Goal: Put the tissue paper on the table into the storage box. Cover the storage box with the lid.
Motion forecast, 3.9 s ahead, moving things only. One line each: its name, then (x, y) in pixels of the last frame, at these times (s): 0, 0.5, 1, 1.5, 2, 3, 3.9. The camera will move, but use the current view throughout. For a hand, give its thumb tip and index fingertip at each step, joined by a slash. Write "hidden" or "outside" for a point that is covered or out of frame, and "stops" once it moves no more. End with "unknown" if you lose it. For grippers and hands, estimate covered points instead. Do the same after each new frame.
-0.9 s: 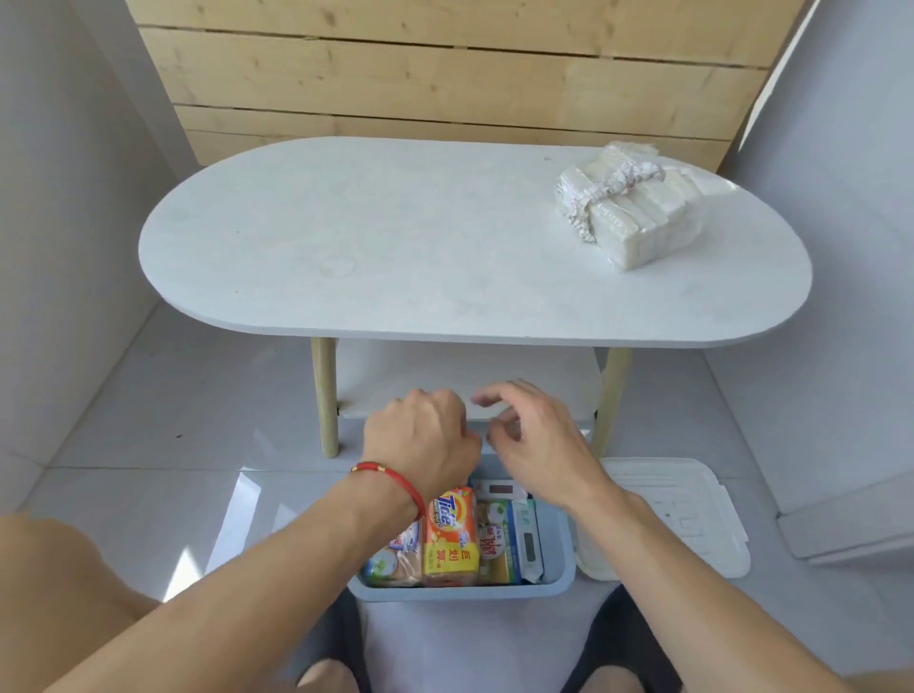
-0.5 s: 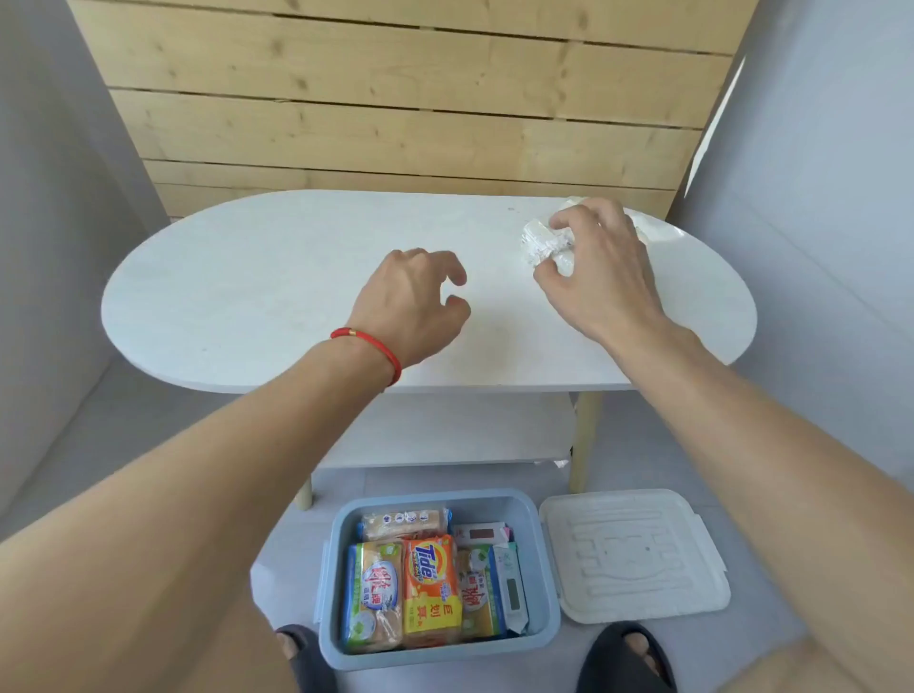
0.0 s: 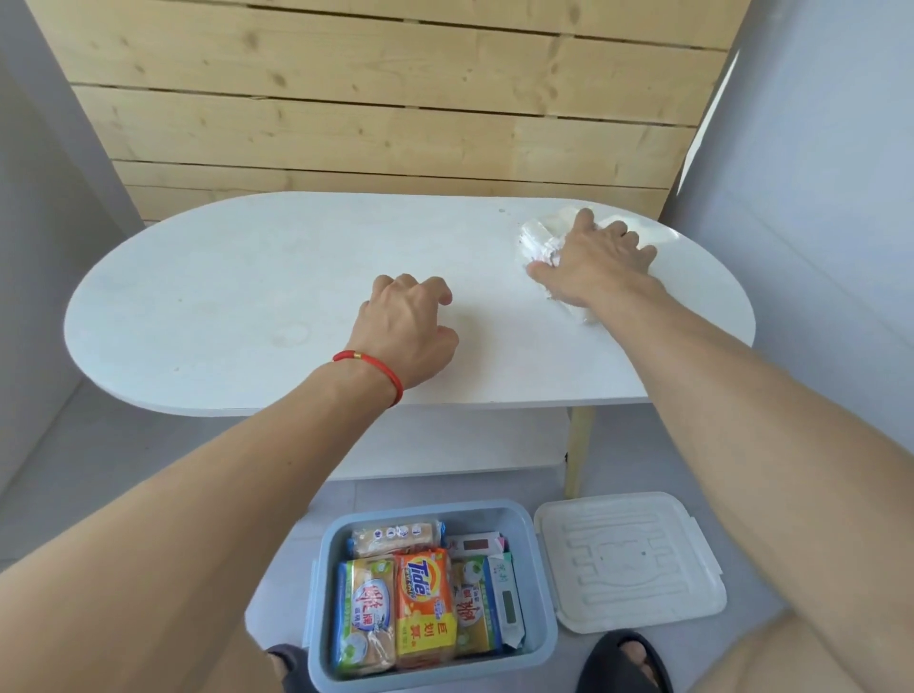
white plastic-wrapped tissue pack: (571, 260) (550, 434) (488, 562) (483, 571) (497, 579) (493, 629) hidden
white lid with gray handle: (628, 560) (628, 560) (628, 560) (628, 560) (628, 560) (601, 542) (431, 588)
left hand: (436, 325)/(443, 293) (462, 479)/(466, 484) (369, 583)/(383, 552) (379, 595)/(400, 578) (516, 619)/(520, 547) (496, 572)/(490, 573) (326, 563)/(321, 539)
right hand: (533, 265)/(588, 231) (525, 429)/(569, 367) (468, 569)/(529, 536) (457, 619)/(478, 581) (571, 620)/(560, 592) (738, 520)/(723, 518) (535, 569)/(559, 568)

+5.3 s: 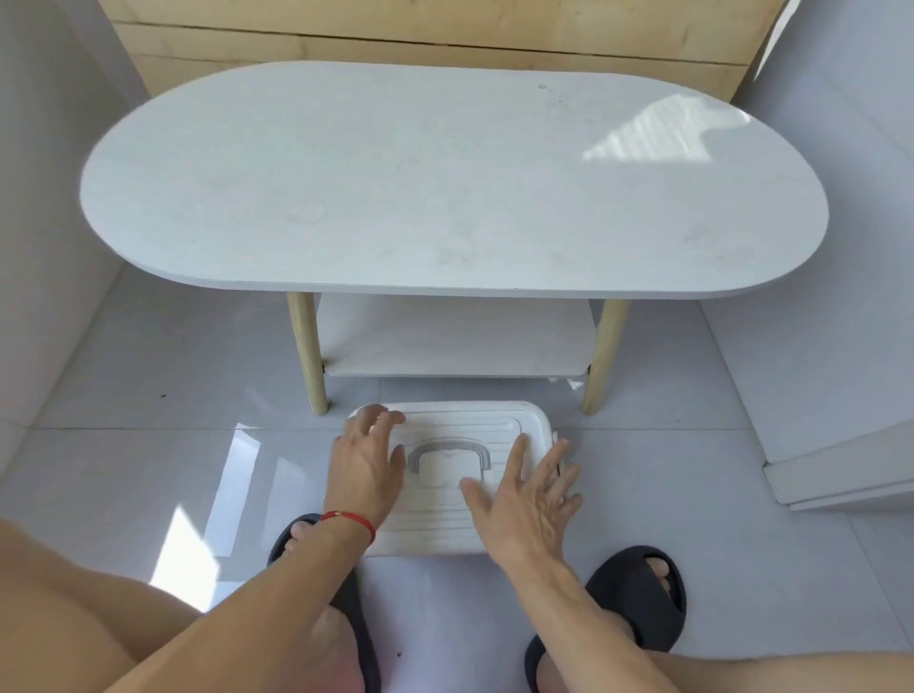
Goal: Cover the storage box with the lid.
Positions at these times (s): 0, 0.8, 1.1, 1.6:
white lid with gray handle: (450, 477) (448, 476) (451, 475) (461, 431)
blue plastic storage box: hidden hidden (451, 549) (461, 497)
left hand: (404, 451)/(402, 416) (342, 464)/(339, 478) (344, 467)/(336, 439) (375, 444)/(355, 402)
right hand: (476, 479)/(533, 436) (490, 485)/(565, 446) (496, 487)/(565, 466) (543, 437)/(579, 418)

